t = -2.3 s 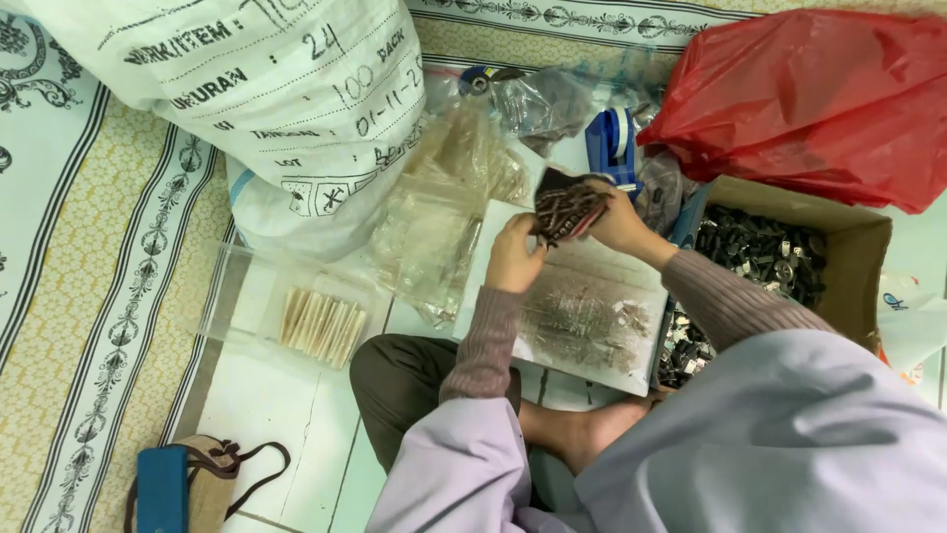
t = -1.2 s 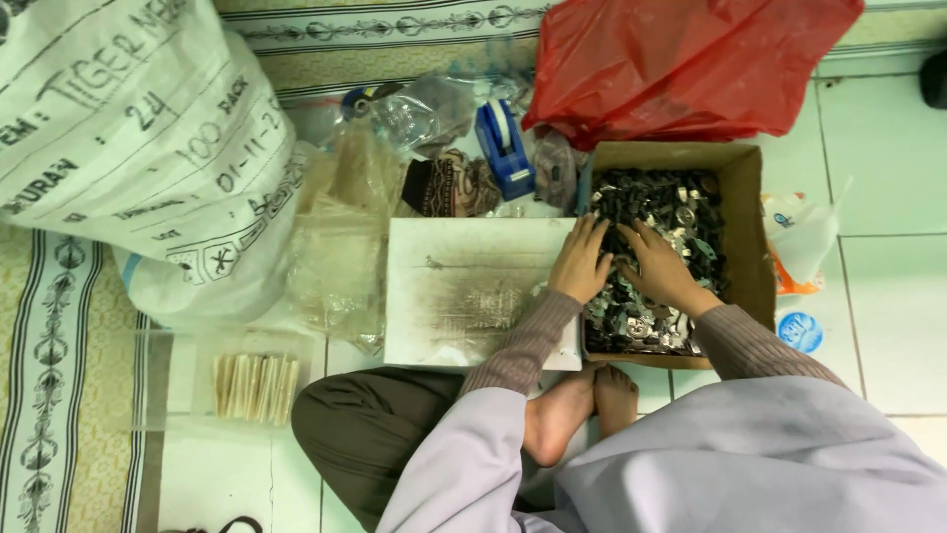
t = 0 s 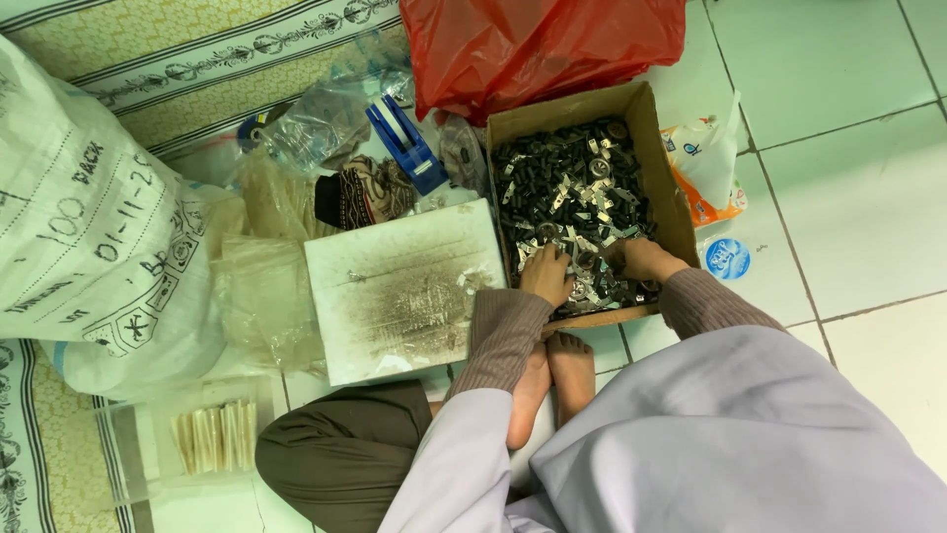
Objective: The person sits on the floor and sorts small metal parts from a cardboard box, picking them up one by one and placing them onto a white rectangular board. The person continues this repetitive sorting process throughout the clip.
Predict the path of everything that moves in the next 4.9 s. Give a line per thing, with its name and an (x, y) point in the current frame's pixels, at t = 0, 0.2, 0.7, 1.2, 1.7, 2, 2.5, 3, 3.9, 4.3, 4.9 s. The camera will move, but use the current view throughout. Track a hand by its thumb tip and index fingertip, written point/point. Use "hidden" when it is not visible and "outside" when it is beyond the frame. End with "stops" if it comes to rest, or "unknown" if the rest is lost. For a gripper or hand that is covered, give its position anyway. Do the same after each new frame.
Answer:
left hand: (570, 279)/(567, 262) (575, 300)/(572, 290) (565, 282)/(559, 253) (575, 302)/(568, 267) (574, 282)/(574, 256) (570, 296)/(573, 261) (567, 290)/(564, 281) (570, 292)/(568, 285) (564, 248)/(559, 245) (559, 242)/(552, 236) (554, 240)/(551, 234)
right hand: (619, 281)/(619, 266) (616, 250)/(617, 236) (584, 286)/(574, 281) (617, 271)/(606, 246) (591, 291)/(588, 282) (602, 287)/(582, 266) (608, 270)/(605, 259) (592, 296)/(573, 262) (589, 295)/(588, 281) (566, 244)/(564, 236) (581, 238)/(576, 241)

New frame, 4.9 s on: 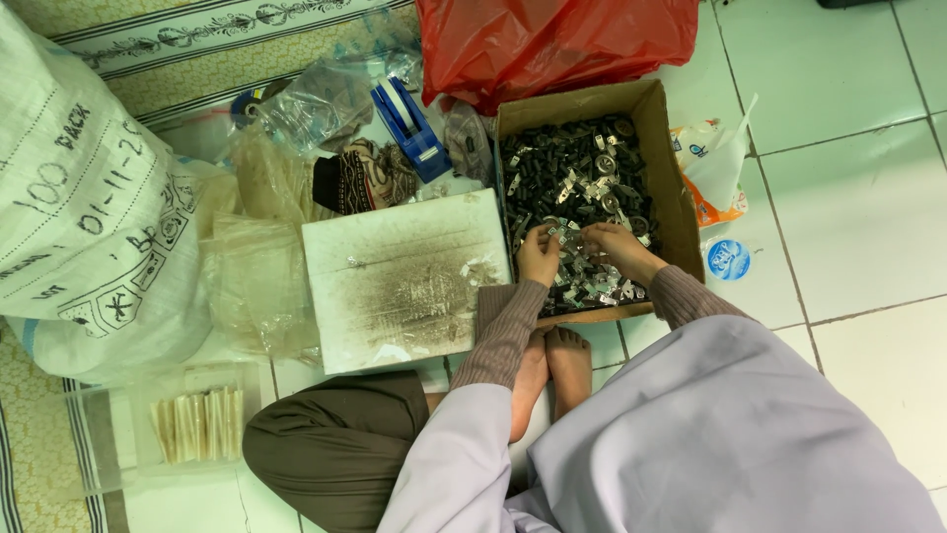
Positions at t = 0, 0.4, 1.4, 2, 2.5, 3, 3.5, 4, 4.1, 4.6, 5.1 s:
small pale green metal clip: (558, 231) (573, 242) (565, 231) (569, 229) (568, 228) (570, 225) (539, 202) (452, 227) (453, 227) (445, 225) (442, 220)
left hand: (554, 235)/(551, 229) (570, 250)/(572, 239) (562, 229)/(563, 240) (571, 235)/(567, 234) (564, 233)/(564, 225) (564, 228)/(561, 215) (535, 206)/(533, 196) (436, 230)/(429, 224) stops
right hand: (582, 234)/(576, 237) (583, 242)/(581, 237) (566, 232)/(562, 227) (572, 225)/(570, 222) (589, 217)/(582, 215) (580, 224)/(577, 216) (539, 201)/(538, 203) (452, 221)/(456, 221) (456, 219)/(457, 217) (445, 219)/(447, 207) (458, 191)/(461, 184)

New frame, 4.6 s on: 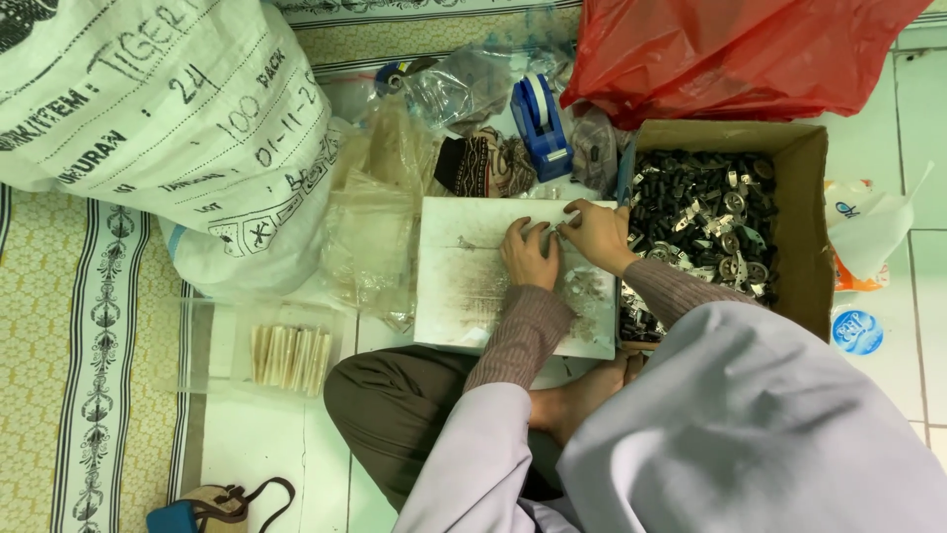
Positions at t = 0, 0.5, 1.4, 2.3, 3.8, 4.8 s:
left hand: (552, 235)/(545, 227) (546, 231)/(540, 224) (640, 300)/(649, 283) (648, 297)/(658, 286) (674, 258)/(673, 255) (679, 252)/(675, 248)
right hand: (563, 225)/(566, 213) (586, 200)/(588, 194) (667, 328)/(666, 298) (693, 294)/(689, 291) (686, 267)/(683, 262) (701, 253)/(696, 237)

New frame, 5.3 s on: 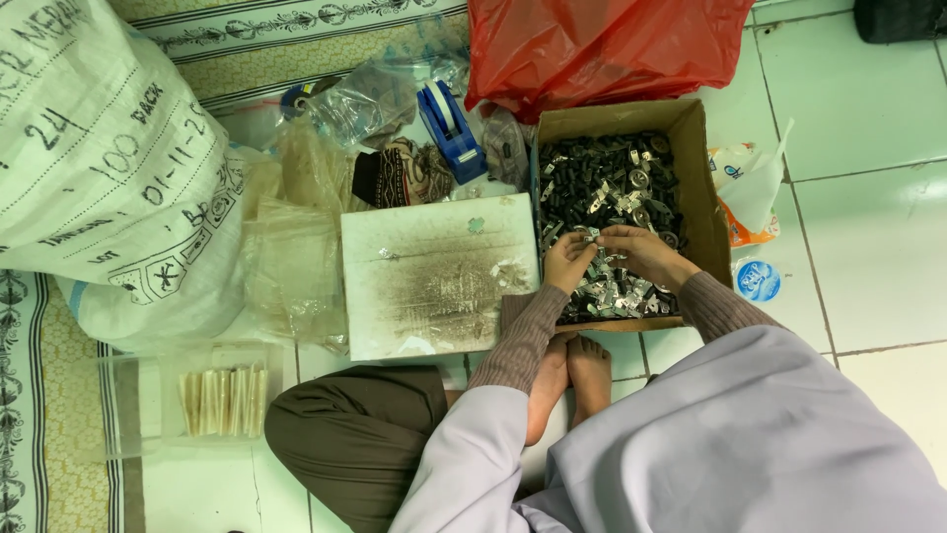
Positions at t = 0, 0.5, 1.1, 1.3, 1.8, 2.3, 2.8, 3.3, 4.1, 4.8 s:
small pale green metal clip: (593, 237) (526, 234) (460, 230) (453, 230) stops
left hand: (596, 243)/(591, 235) (519, 237)/(503, 213) (448, 237)/(443, 225) (446, 236)/(439, 223) (455, 237)/(444, 228) (451, 235)/(437, 220) (441, 240)/(428, 223) (582, 278)/(582, 263) (588, 260)/(583, 257) (589, 245)/(587, 247)
right hand: (595, 241)/(594, 237) (527, 234)/(524, 230) (481, 239)/(473, 221) (483, 244)/(472, 222) (480, 249)/(469, 230) (479, 245)/(468, 224) (551, 233)/(555, 208) (614, 301)/(593, 267) (609, 273)/(607, 268) (609, 236)/(608, 244)

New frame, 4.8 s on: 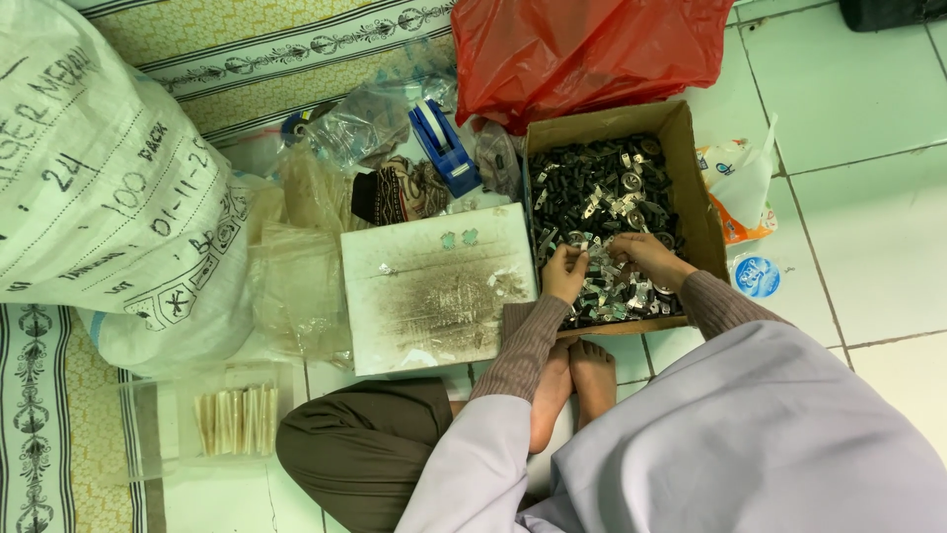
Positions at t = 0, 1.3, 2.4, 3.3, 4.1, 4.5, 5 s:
small pale green metal clip: (579, 247) (586, 241) (576, 235) (428, 249) stops
left hand: (583, 253)/(581, 255) (586, 245)/(591, 239) (570, 239)/(572, 235) (426, 260)/(424, 257) (428, 253)/(424, 250) (427, 254)/(423, 250) (417, 253)/(411, 247)
right hand: (602, 243)/(602, 251) (588, 243)/(587, 238) (579, 237)/(573, 232) (450, 267)/(432, 248) (453, 269)/(439, 247) (452, 271)/(436, 246) (480, 240)/(471, 217)

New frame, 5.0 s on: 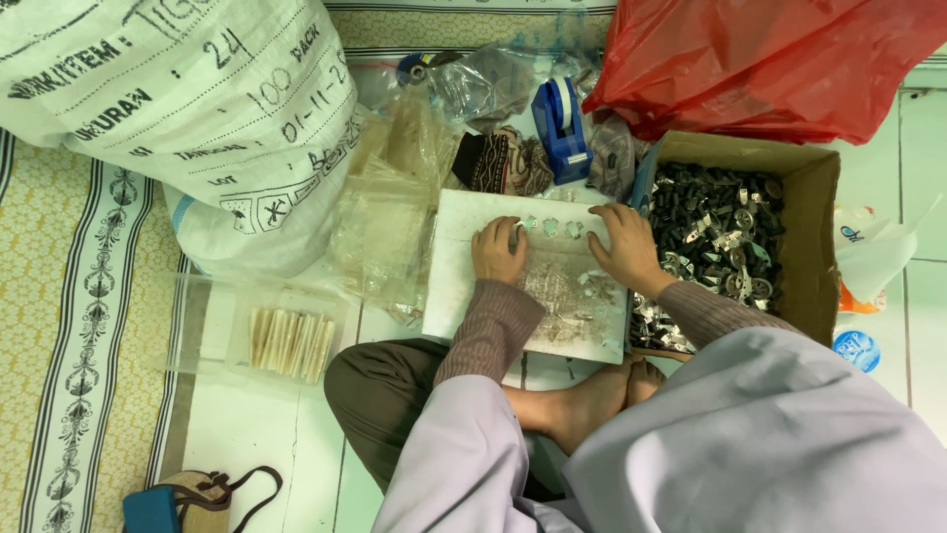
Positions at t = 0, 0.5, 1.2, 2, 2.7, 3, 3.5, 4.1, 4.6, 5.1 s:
small shiny metal clip: hidden hidden hidden hidden (671, 284) (668, 276) (692, 272) (703, 271) stops
left hand: (522, 228)/(518, 220) (656, 276)/(667, 264) (652, 320)/(652, 313) (657, 315)/(650, 318) (681, 284)/(674, 285) (673, 272)/(671, 270) (684, 270)/(681, 267) (694, 267)/(688, 260) (690, 272)/(688, 266) (698, 275)/(696, 268)
right hand: (592, 234)/(590, 208) (673, 283)/(683, 257) (703, 338)/(686, 314) (708, 331)/(706, 306) (693, 339)/(689, 328) (687, 314)/(689, 312) (700, 286)/(689, 276) (709, 278)/(703, 282) (722, 266)/(715, 273) (722, 268)/(714, 277)

